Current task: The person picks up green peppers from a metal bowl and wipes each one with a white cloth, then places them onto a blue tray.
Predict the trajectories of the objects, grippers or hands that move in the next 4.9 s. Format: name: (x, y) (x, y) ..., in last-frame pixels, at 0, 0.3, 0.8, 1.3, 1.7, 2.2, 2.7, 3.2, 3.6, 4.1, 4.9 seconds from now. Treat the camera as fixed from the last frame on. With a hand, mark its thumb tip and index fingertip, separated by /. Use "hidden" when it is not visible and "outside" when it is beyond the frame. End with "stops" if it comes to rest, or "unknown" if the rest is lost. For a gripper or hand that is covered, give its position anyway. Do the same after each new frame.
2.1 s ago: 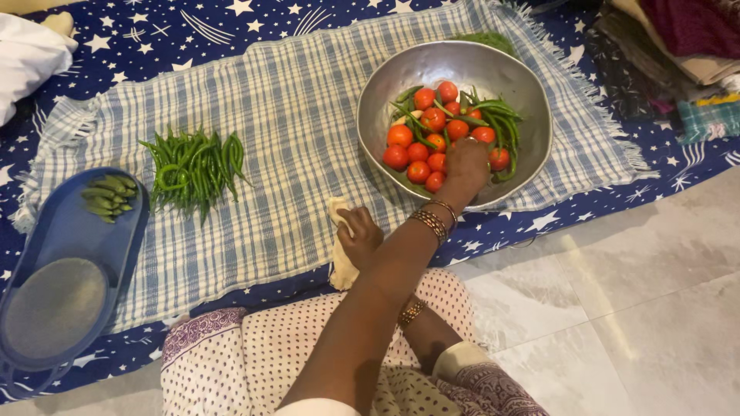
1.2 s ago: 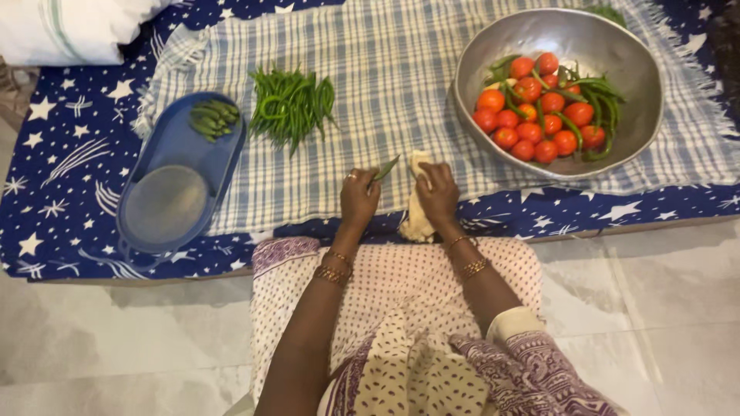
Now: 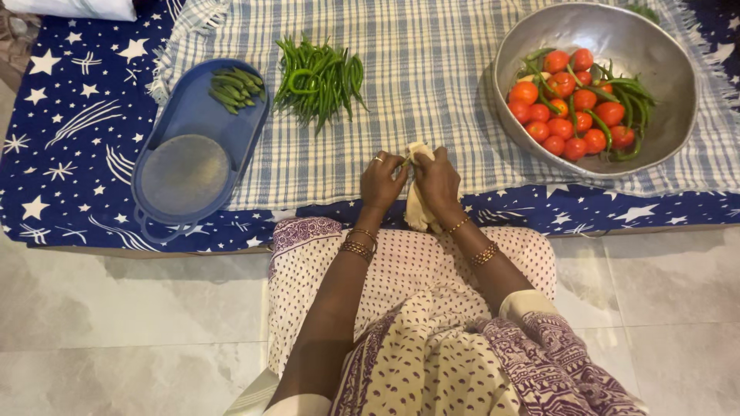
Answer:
white wiping cloth: (417, 192) (423, 188) (410, 194) (430, 186) (442, 182) (428, 193) (436, 192) (426, 194) (436, 188) (439, 194) (424, 198)
right hand: (415, 167)/(416, 157) (425, 155)/(426, 149) (412, 168)/(411, 153) (436, 154)/(437, 149) (455, 156)/(452, 140) (434, 167)/(433, 154) (444, 164)/(445, 148) (429, 172)/(428, 158) (439, 165)/(440, 152) (444, 169)/(444, 153) (426, 173)/(425, 158)

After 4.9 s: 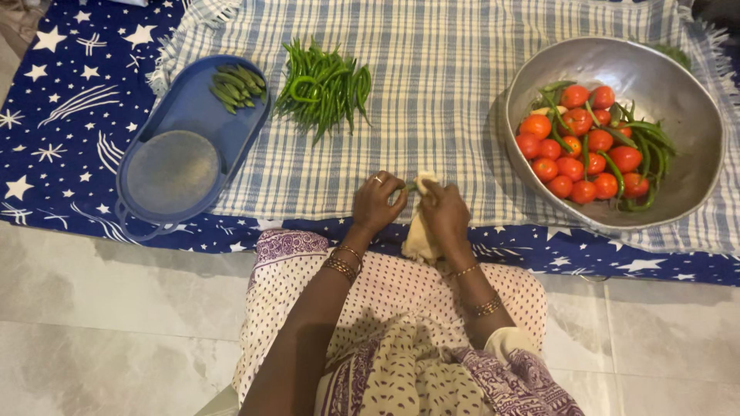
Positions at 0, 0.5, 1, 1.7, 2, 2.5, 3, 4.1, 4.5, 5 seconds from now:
white wiping cloth: (419, 223) (430, 218) (432, 222) (413, 226) (443, 221) (421, 225) (418, 224) (416, 235) (446, 227) (407, 231)
right hand: (423, 198)/(424, 183) (437, 193)/(440, 176) (441, 195)/(444, 181) (417, 203)/(417, 187) (453, 193)/(456, 178) (428, 202)/(431, 184) (420, 197)/(425, 182) (419, 204)/(421, 190) (453, 193)/(458, 179) (406, 206)/(407, 190)

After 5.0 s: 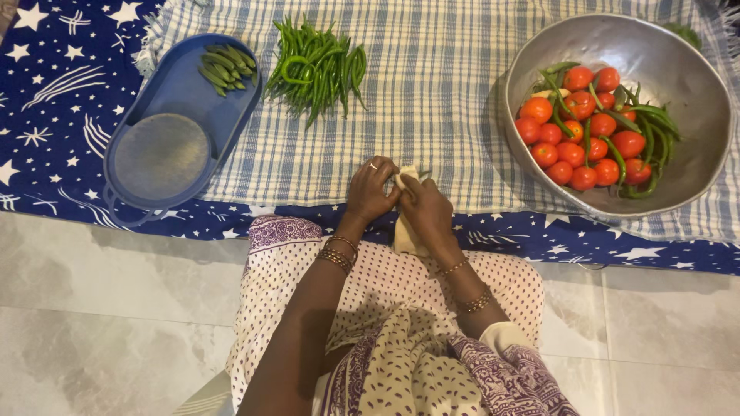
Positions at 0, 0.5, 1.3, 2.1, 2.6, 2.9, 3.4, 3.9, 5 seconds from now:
white wiping cloth: (405, 217) (429, 215) (415, 216) (409, 214) (441, 212) (401, 216) (437, 211) (420, 214) (444, 211)
right hand: (405, 192)/(406, 175) (435, 185)/(434, 174) (418, 189)/(417, 175) (411, 191)/(412, 171) (445, 181)/(447, 168) (405, 190)/(407, 176) (445, 181)/(448, 169) (424, 185)/(425, 172) (452, 175)/(457, 166)

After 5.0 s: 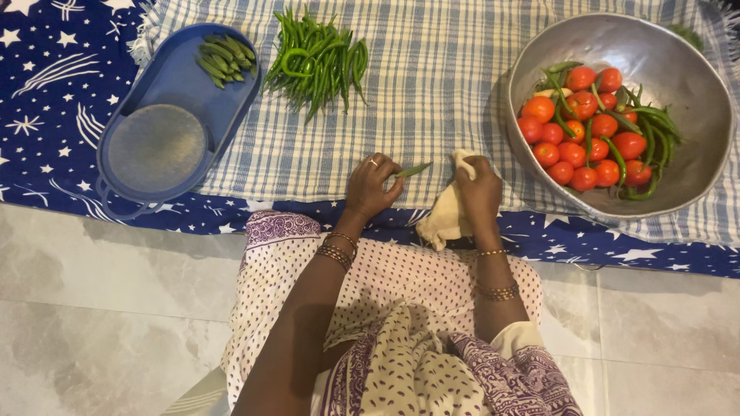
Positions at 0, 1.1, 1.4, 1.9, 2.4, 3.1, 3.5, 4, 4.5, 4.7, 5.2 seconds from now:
white wiping cloth: (447, 206) (435, 202) (415, 209) (455, 204) (421, 203) (426, 200) (435, 208) (435, 204) (430, 209) (443, 209) (407, 206)
right hand: (457, 170)/(462, 161) (441, 170)/(447, 156) (413, 180)/(414, 166) (468, 164)/(474, 152) (421, 181)/(420, 168) (426, 176)/(428, 160) (442, 182)/(443, 169) (440, 179)/(444, 163) (438, 183)/(440, 167) (457, 180)/(460, 163) (410, 184)/(410, 168)

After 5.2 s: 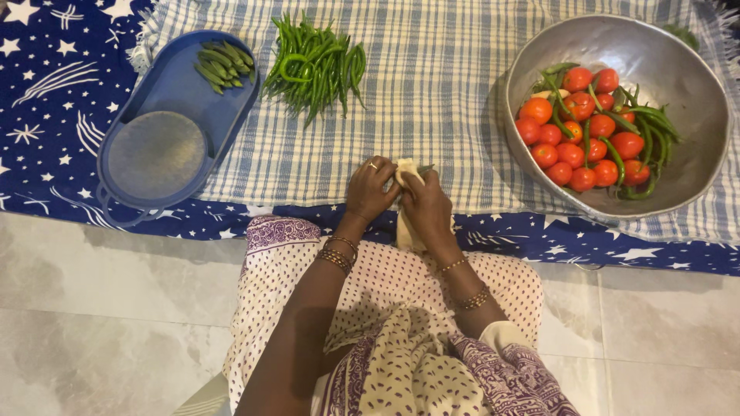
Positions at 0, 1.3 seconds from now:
green pepper pod (okra-like): (413, 171) (211, 93)
white wiping cloth: (406, 210) (445, 206)
left hand: (398, 179)/(394, 172) (227, 110)/(213, 107)
right hand: (408, 188)/(408, 173) (455, 178)/(456, 162)

